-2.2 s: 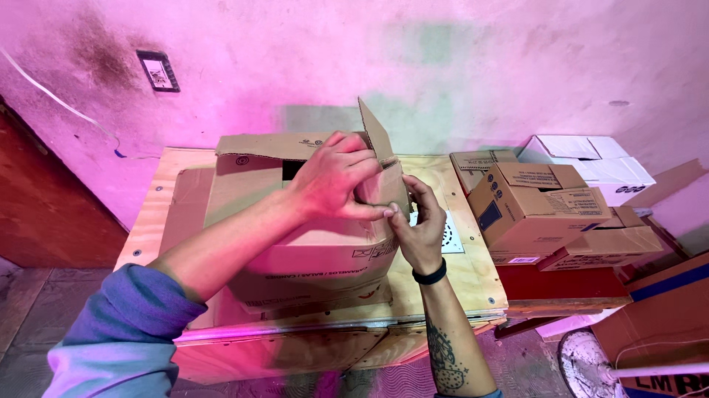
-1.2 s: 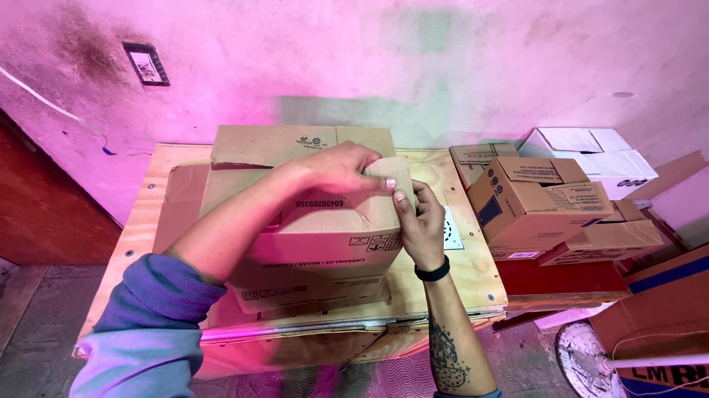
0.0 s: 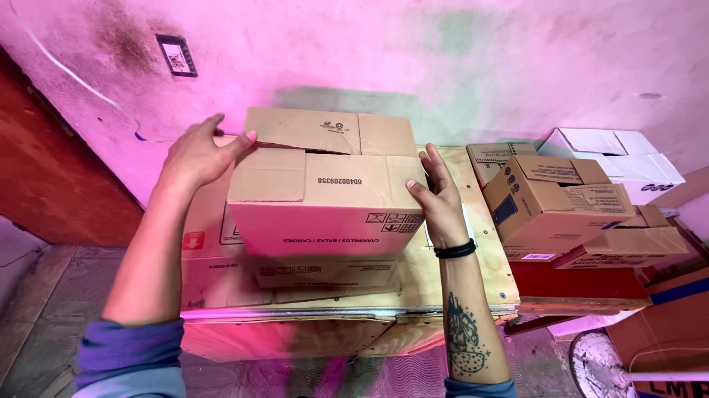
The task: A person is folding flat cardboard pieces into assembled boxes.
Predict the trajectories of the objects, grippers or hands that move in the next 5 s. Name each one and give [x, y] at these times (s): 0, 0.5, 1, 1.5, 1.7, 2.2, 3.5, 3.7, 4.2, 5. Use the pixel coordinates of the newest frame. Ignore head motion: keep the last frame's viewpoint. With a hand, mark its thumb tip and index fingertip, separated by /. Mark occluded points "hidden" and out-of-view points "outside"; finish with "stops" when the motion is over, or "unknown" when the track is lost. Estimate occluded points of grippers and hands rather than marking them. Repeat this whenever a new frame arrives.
brown cardboard candy box: [327, 197] [331, 195] [327, 104] [323, 198] [328, 201] [326, 202] [321, 203] [320, 205] [319, 208] [323, 218]
left hand: [252, 138]/[222, 117] [250, 147]/[244, 160] [208, 189]/[214, 151] [238, 265]/[240, 242] [240, 271]/[246, 246] [201, 182]/[214, 167] [234, 131]/[250, 112] [236, 134]/[252, 114] [279, 173]/[248, 126] [293, 184]/[301, 180]
right hand: [409, 184]/[431, 146] [412, 165]/[414, 151] [426, 178]/[418, 162] [389, 251]/[386, 232] [394, 252]/[393, 234] [408, 235]/[408, 230] [394, 229]/[390, 210] [395, 233]/[385, 218] [390, 235]/[391, 211] [383, 232]/[433, 206]

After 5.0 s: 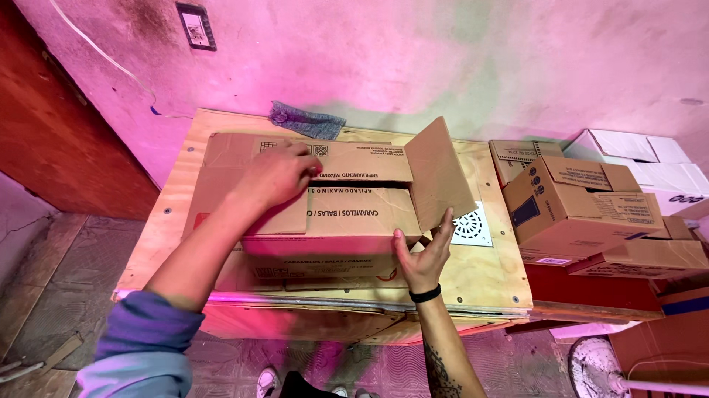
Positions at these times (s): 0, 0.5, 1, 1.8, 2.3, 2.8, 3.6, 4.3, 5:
brown cardboard candy box: [338, 212] [336, 213] [335, 212] [331, 208] [328, 208] stops
left hand: [309, 175]/[318, 170] [383, 204]/[377, 194] [392, 209]/[394, 186] [400, 217]/[394, 201] [400, 210]/[390, 202] [398, 206]/[389, 206] [398, 194]/[388, 194] [389, 209]/[382, 184] [262, 217]/[234, 187]
right hand: [399, 231]/[454, 207] [396, 233]/[447, 209] [398, 235]/[420, 208] [416, 221]/[426, 207] [408, 216]/[418, 207] [403, 214]/[399, 209] [405, 210]/[410, 204] [396, 210]/[415, 177] [406, 207]/[408, 194]

